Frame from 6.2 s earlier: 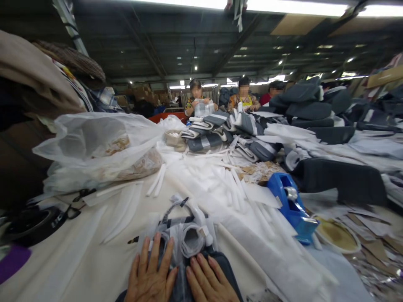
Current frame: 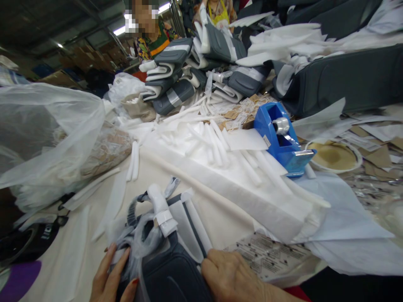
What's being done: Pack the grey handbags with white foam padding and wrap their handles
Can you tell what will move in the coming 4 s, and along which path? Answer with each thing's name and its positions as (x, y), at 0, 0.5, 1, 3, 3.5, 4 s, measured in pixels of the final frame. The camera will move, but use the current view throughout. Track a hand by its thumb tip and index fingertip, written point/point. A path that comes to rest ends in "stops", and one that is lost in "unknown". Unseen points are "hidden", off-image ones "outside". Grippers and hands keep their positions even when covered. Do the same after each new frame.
grey handbag with wrapped handles: (165, 260) (165, 263) (164, 265) hidden (124, 245) (116, 250)
right hand: (204, 268)/(207, 280) (210, 277)/(209, 292) (206, 270)/(210, 279) unknown

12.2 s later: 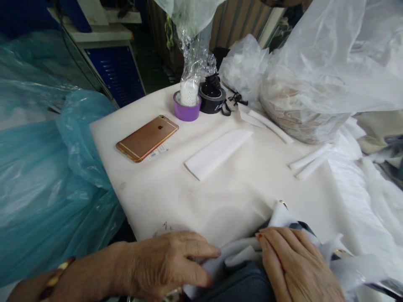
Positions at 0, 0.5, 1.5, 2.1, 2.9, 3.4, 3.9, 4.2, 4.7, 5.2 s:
grey handbag with wrapped handles: (280, 273) (282, 278) (284, 300) (273, 301) outside outside stops
white foam padding strip: (232, 250) (239, 248) (247, 239) (275, 228) stops
left hand: (194, 286)/(218, 298) (215, 272)/(219, 284) (249, 280)/(233, 258) (270, 282)/(251, 256) (255, 263)/(245, 246) outside outside outside outside/(401, 265) outside
right hand: (264, 252)/(255, 252) (260, 253)/(251, 250) (258, 226)/(256, 240) unknown

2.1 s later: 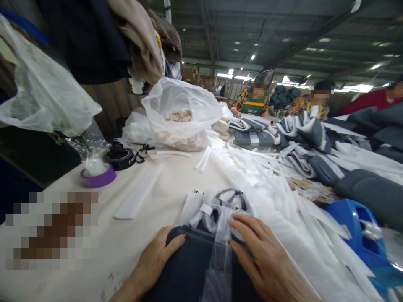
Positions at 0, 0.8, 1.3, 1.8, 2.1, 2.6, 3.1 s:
grey handbag with wrapped handles: (208, 247) (219, 246) (245, 208) stops
left hand: (182, 233)/(182, 234) (178, 233)/(179, 232) (243, 164)/(235, 166) (238, 181)/(235, 177) (238, 181)/(235, 180) (237, 181)/(234, 182) (247, 181)/(243, 185)
right hand: (236, 244)/(230, 227) (191, 262)/(189, 227) unknown

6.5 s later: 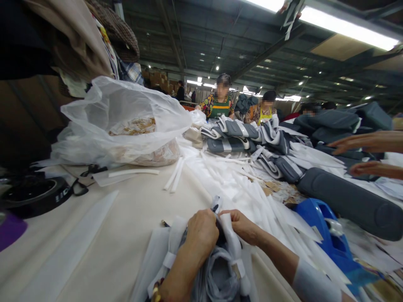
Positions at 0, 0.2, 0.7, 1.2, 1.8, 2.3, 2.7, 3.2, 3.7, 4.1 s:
grey handbag with wrapped handles: (205, 270) (205, 269) (204, 258) (197, 244) (207, 255) (207, 255) (207, 255) (207, 255) (207, 255) (204, 258)
brown hang tag with string: hidden hidden hidden (240, 211) (224, 202) (223, 202) (224, 210) (216, 206) (225, 186) (228, 191)
left hand: (209, 227)/(214, 226) (212, 229)/(220, 233) (217, 208)/(216, 212) (214, 201)/(219, 202) (211, 198)/(210, 193) (221, 201)/(217, 190) (220, 204)/(219, 208) (209, 197)/(208, 204) (225, 210)/(221, 199) (224, 212)/(226, 213)
right hand: (217, 226)/(222, 229) (221, 232)/(224, 236) (228, 224)/(231, 221) (229, 202)/(224, 206) (223, 206)/(218, 205) (222, 204)/(216, 209) (212, 217)/(223, 215) (228, 210)/(227, 205) (227, 200)/(225, 211) (230, 198)/(227, 208)

